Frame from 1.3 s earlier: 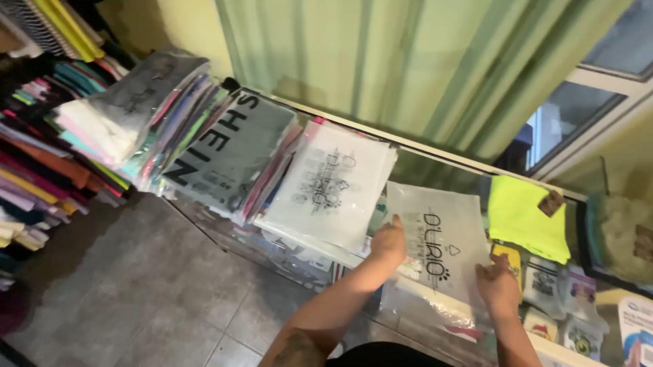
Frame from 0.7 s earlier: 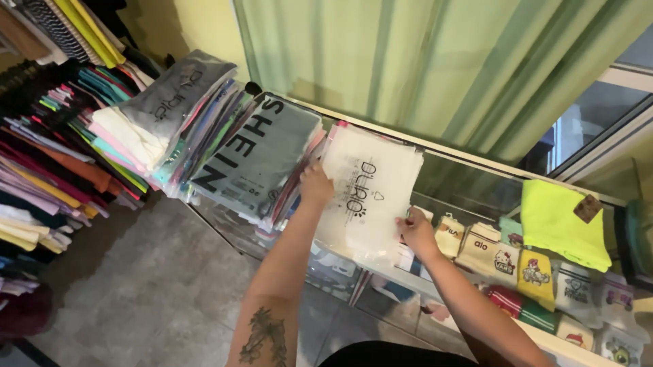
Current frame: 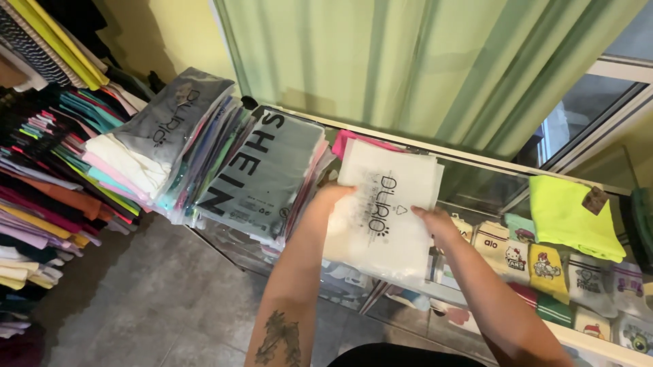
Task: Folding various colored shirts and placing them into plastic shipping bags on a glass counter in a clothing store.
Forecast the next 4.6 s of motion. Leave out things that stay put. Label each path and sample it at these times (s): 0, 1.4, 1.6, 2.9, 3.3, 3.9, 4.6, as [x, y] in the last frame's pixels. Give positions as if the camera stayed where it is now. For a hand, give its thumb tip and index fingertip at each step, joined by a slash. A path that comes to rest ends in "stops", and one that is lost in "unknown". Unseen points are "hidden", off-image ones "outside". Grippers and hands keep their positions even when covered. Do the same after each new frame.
stack of white D'Lirio plastic bags: [384, 208] [434, 185] [408, 184] [366, 206] stops
translucent SHEIN zip bag: [261, 173] [261, 173] [261, 173] [261, 173] [258, 171] [487, 273] [482, 279]
left hand: [358, 189]/[347, 186] [392, 164]/[381, 160] [370, 140]/[360, 139] [309, 186]/[311, 162] [284, 178]/[286, 182] [458, 233]/[461, 235] [491, 338]/[498, 323]
right hand: [411, 205]/[421, 210] [455, 204]/[462, 200] [434, 190]/[436, 191] [420, 240]/[442, 216] [483, 272]/[488, 253] [527, 305]/[527, 296] outside

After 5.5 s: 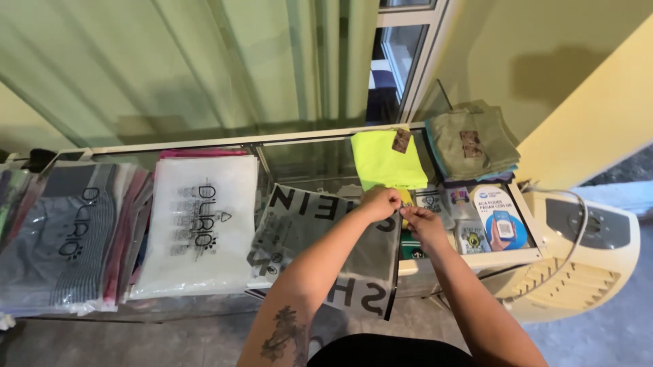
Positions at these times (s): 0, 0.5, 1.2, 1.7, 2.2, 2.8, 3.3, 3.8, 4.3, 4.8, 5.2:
translucent SHEIN zip bag: [326, 248] [334, 239] [340, 239] [342, 241] [344, 246] [320, 234] [308, 229] [299, 225] [272, 241] [266, 243] [338, 255]
dark green garment: hidden hidden hidden [348, 238] [412, 231] [455, 237] stops
left hand: [400, 204]/[401, 206] [398, 177]/[398, 179] [383, 197]/[379, 188] [266, 230]/[265, 236] [266, 226]/[270, 233] [325, 249]/[327, 253] [370, 261]/[368, 257] [344, 241]/[348, 236] [334, 234]/[340, 232] [328, 230]/[338, 231] [336, 227]/[334, 231]
right hand: [399, 209]/[400, 209] [402, 228]/[404, 226] [414, 241]/[419, 231] [394, 214]/[404, 214] [447, 219]/[459, 219] [391, 300]/[394, 288] [370, 260]/[371, 253] [361, 233]/[362, 229] [344, 235]/[346, 226] [337, 231]/[345, 224] [355, 228]/[358, 215]

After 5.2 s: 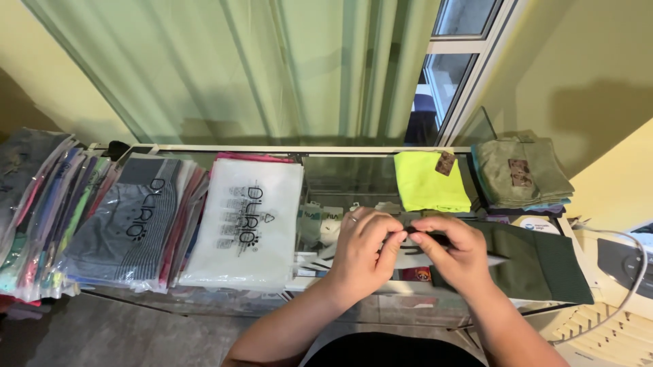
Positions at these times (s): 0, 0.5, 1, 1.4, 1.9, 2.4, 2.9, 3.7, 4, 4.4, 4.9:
translucent SHEIN zip bag: [398, 259] [413, 264] [404, 266] [380, 231] [382, 219] [405, 229] [364, 255] [355, 243] [352, 250] stops
left hand: [401, 231]/[399, 235] [406, 239]/[402, 246] [389, 231]/[399, 239] [302, 188]/[308, 193] [304, 184]/[306, 181] [266, 241]/[272, 258] [306, 293]/[305, 291] [312, 239]/[297, 219] [348, 238]/[345, 219] [348, 239]/[340, 219] [347, 238]/[339, 219]
right hand: [412, 237]/[416, 225] [423, 250]/[419, 240] [422, 241]/[423, 230] [470, 226]/[470, 218] [507, 210]/[509, 200] [538, 265]/[543, 266] [447, 302]/[439, 294] [390, 220]/[402, 191] [353, 241]/[349, 222] stops

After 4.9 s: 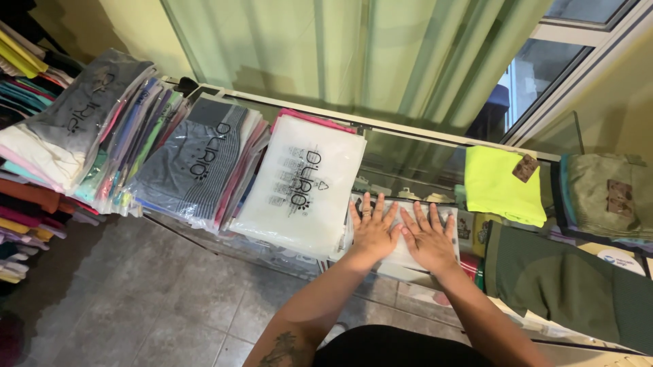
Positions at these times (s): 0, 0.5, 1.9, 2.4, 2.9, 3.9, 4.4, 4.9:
translucent SHEIN zip bag: [401, 236] [401, 236] [371, 212] outside [220, 363] [311, 185] [300, 178] [297, 177]
left hand: [403, 225]/[396, 204] [402, 226]/[396, 205] [373, 273]/[367, 244] outside outside [267, 222]/[263, 222] [315, 221]/[311, 208] [456, 266]/[452, 261]

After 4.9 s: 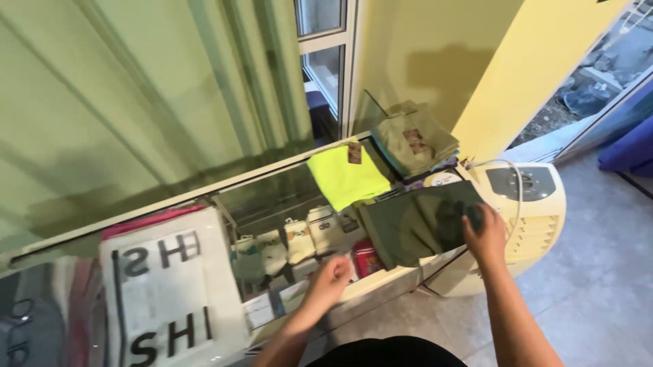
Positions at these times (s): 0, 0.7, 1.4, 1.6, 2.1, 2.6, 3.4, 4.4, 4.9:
dark green garment: [423, 222] [397, 224] [348, 242] [351, 238] [358, 237] [361, 242] [357, 245] [360, 238] [361, 245]
left hand: [352, 268]/[348, 264] [328, 229]/[328, 223] [400, 248]/[398, 241] [403, 242]/[396, 233] [386, 219]/[381, 220] [378, 218]/[365, 222] [358, 253]/[361, 263] [372, 228]/[378, 212] [355, 208]/[347, 197]
right hand: [462, 217]/[475, 203] [472, 215]/[464, 209] [416, 248]/[413, 239] [418, 239]/[416, 222] [410, 217]/[410, 195] [386, 230]/[386, 219] [394, 224]/[393, 223] [392, 234]/[393, 216] [389, 244]/[396, 227]

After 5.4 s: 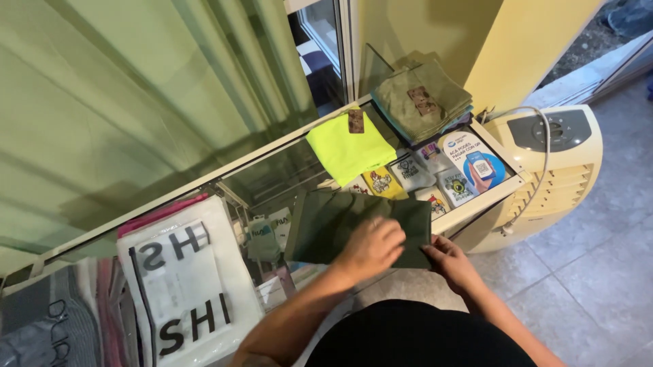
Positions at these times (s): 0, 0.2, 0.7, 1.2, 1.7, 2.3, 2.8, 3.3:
dark green garment: [357, 229] [360, 229] [390, 225] [388, 225] [396, 225] [364, 229] [357, 228] [355, 235]
left hand: [400, 245]/[402, 235] [414, 277]/[407, 259] [340, 232]/[308, 227] [325, 225]/[307, 221] [366, 230]/[344, 203] [350, 218]/[340, 212] [346, 230]/[325, 227] [338, 231]/[331, 234]
right hand: [420, 245]/[422, 244] [425, 237]/[422, 240] [448, 218]/[448, 220] [449, 217]/[450, 219] [462, 213]/[465, 209] [418, 221]/[413, 212] [383, 239]/[390, 225] [377, 232]/[381, 222]

